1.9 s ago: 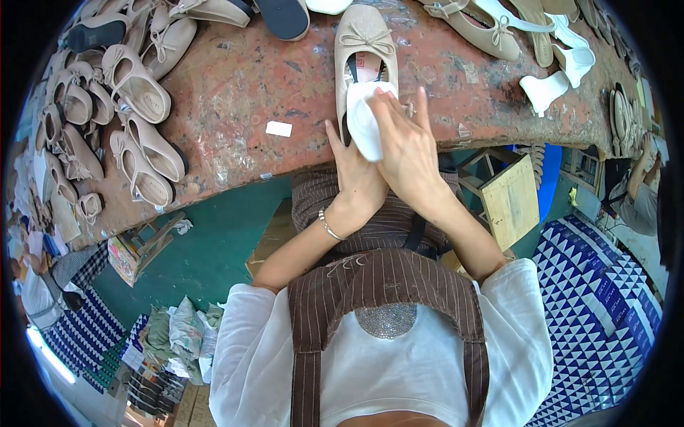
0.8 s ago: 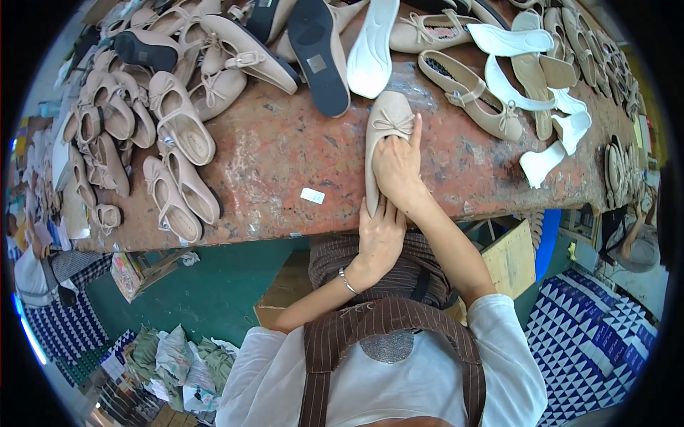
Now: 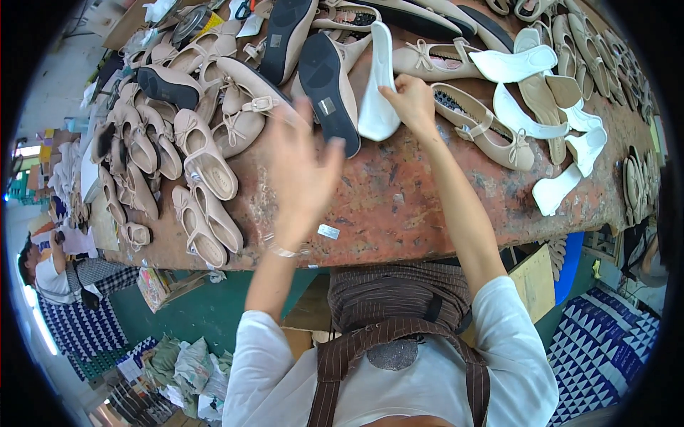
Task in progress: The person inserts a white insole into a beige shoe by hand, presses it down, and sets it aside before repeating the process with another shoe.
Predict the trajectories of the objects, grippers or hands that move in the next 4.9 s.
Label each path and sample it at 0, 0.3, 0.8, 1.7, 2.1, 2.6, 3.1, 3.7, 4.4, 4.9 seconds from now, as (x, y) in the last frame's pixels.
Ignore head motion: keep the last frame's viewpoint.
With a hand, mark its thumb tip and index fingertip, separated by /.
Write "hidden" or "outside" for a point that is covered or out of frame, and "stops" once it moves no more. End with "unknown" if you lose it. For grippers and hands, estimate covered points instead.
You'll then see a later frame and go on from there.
beige bow shoe: (329, 94) (319, 83) (283, 71) (332, 128) stops
white and beige insole: (378, 83) (414, 115) (407, 112) stops
beige bow shoe: (483, 126) (483, 126) (483, 126) (448, 196) (387, 226) (384, 227) (389, 226) (387, 229) (412, 185) (410, 181)
white and beige insole: (557, 190) (557, 190) (552, 186) (550, 229) (444, 228) (412, 226) (404, 225) (415, 230) (419, 210) (403, 204)
left hand: (320, 142)/(283, 106) (330, 128)/(307, 101) (255, 108)/(263, 89) (410, 225)/(407, 216) (353, 235)/(325, 215) (367, 244)/(334, 216) (362, 232)/(339, 216) (342, 217)/(341, 215) (426, 267)/(420, 247) (419, 257)/(410, 229)
right hand: (383, 90)/(396, 94) (415, 122)/(419, 125) (564, 185)/(574, 192) (567, 227)/(555, 205) (450, 247)/(437, 234) (403, 241)/(395, 235) (394, 237)/(377, 230) (381, 251)/(358, 238) (425, 217)/(426, 199) (412, 209)/(410, 185)

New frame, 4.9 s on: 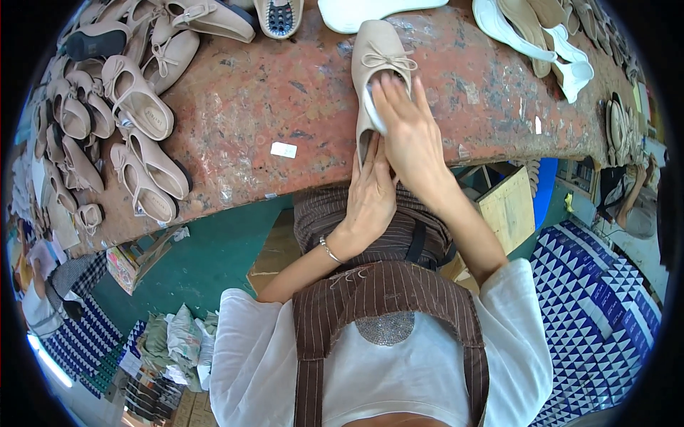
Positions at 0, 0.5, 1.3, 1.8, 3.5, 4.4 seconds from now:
beige bow shoe: outside outside outside outside (343, 135) (340, 143)
white and beige insole: (508, 32) (508, 32) (508, 32) (508, 32) (372, 132) (361, 141)
left hand: (397, 173)/(384, 139) (393, 174)/(392, 144) (394, 164)/(385, 153) (44, 128)/(32, 143) (310, 157)/(279, 138) (302, 143)/(287, 139)
right hand: (385, 114)/(380, 86) (384, 103)/(384, 84) (388, 88)/(379, 86) (501, 55)/(493, 61) (366, 149)/(346, 142) (344, 156)/(315, 146)

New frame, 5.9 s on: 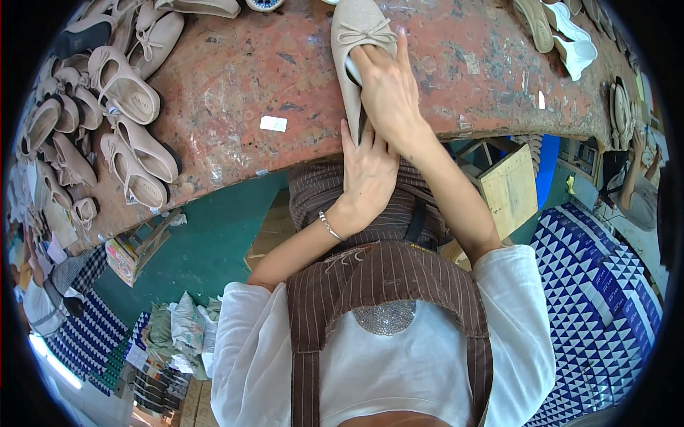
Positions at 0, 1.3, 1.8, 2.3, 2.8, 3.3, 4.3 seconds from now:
beige bow shoe: (264, 4) (264, 4) outside (324, 49) (320, 55) (322, 53) (302, 104)
beige bow shoe: (361, 69) (145, 78) hidden hidden hidden hidden hidden
white and beige insole: (534, 23) outside (555, 38) (507, 66) (617, 115) (517, 71) (300, 97)
white and beige insole: hidden hidden (483, 2) (451, 12) (481, 25) (448, 13) (448, 13)
left hand: (392, 151)/(394, 120) (163, 154)/(150, 141) outside (276, 57)/(289, 19) (447, 41)/(443, 21) (319, 107)/(314, 94) (279, 138)/(238, 121)
right hand: (371, 78)/(356, 59) (517, 12)/(521, 5) (533, 35)/(522, 7) (493, 84)/(477, 36) (611, 125)/(599, 99) (522, 77)/(498, 43) (303, 114)/(286, 110)

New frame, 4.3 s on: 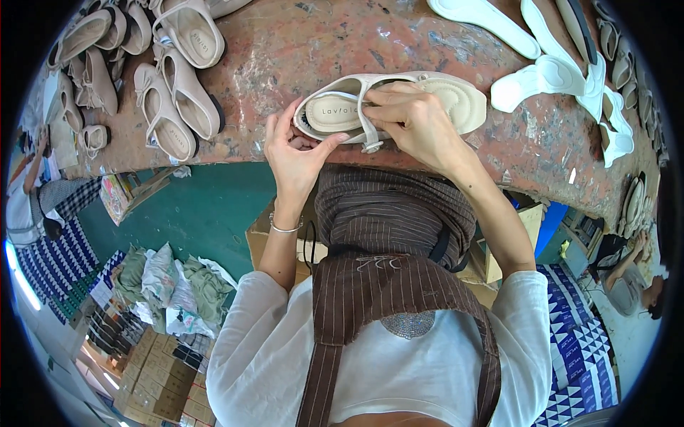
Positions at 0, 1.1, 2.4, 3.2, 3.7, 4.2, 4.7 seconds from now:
beige bow shoe: (374, 107) (380, 100) (409, 74) hidden hidden hidden hidden
white and beige insole: (395, 109) (400, 96) hidden hidden hidden hidden hidden
white and beige insole: (534, 83) (534, 83) (534, 83) (542, 87) (565, 199) (560, 174) (460, 143)
beige bow shoe: outside outside outside outside outside (435, 127) (414, 130)
left hand: (343, 133)/(304, 99) (330, 122)/(324, 129) (418, 172)/(421, 149) (94, 25)/(84, 30) (355, 4)/outside (379, 139)/(385, 118) (383, 147)/(346, 96)
right hand: (379, 121)/(365, 111) (421, 101)/(416, 87) (409, 93)/(408, 71) (522, 106)/(511, 84) (586, 154)/(568, 124) (561, 170)/(549, 146) (439, 154)/(432, 144)

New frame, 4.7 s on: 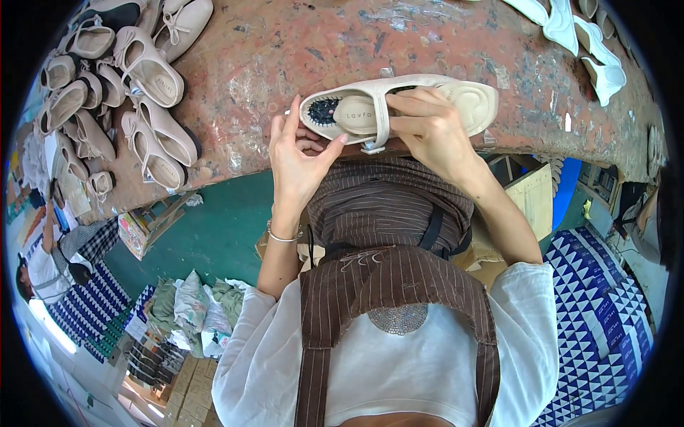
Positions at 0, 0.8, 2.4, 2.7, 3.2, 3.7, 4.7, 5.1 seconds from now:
white and beige insole: (411, 110) (398, 108) (387, 60) hidden hidden hidden hidden hidden
white and beige insole: (526, 9) (526, 9) (526, 9) (526, 9) (526, 9) outside (479, 105) (404, 108)
beige bow shoe: (374, 112) (380, 112) (395, 62) (396, 61) (384, 75) hidden hidden hidden
beige bow shoe: outside outside outside outside outside outside (371, 103) (370, 108)
left hand: (345, 137)/(300, 98) (330, 110)/(313, 102) (414, 161)/(417, 128) (414, 158)/(416, 130) (398, 153)/(396, 126) outside (324, 119)/(285, 101) (349, 130)/(303, 97)
right hand: (400, 128)/(390, 120) (370, 120)/(356, 119) (404, 77)/(399, 50) (399, 78)/(404, 46) (407, 81)/(378, 67) (515, 10)/outside (474, 124)/(470, 86) (379, 123)/(364, 119)

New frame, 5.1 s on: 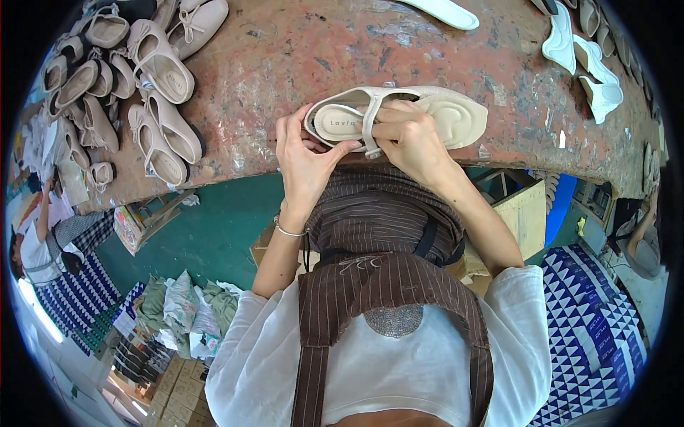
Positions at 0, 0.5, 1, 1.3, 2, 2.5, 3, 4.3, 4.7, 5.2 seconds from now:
white and beige insole: (404, 121) (402, 122) (393, 116) (400, 84) (401, 68) hidden hidden hidden hidden hidden
white and beige insole: (560, 39) (560, 39) (560, 39) (560, 39) (560, 39) (560, 39) (560, 39) (470, 122) (391, 115) (376, 113)
beige bow shoe: (372, 120) (375, 123) (379, 116) (393, 95) (404, 74) (405, 69) (303, 57) hidden hidden hidden
beige bow shoe: hidden hidden hidden hidden hidden hidden hidden (384, 115) (355, 123) (343, 110)
left hand: (351, 139)/(309, 104) (326, 115)/(317, 114) (314, 105)/(314, 109) (376, 147)/(358, 138) (414, 161)/(412, 129) (405, 163)/(406, 137) (290, 131)/(290, 131) (331, 92)/(341, 79) (320, 136)/(285, 122) (315, 126)/(290, 114)
right hand: (380, 135)/(366, 129) (369, 138)/(355, 129) (395, 142)/(376, 132) (425, 38)/(441, 11) (405, 92)/(403, 67) (399, 82)/(398, 56) (487, 51)/(473, 29) (494, 143)/(485, 110) (384, 132)/(363, 123) (350, 131)/(336, 126)

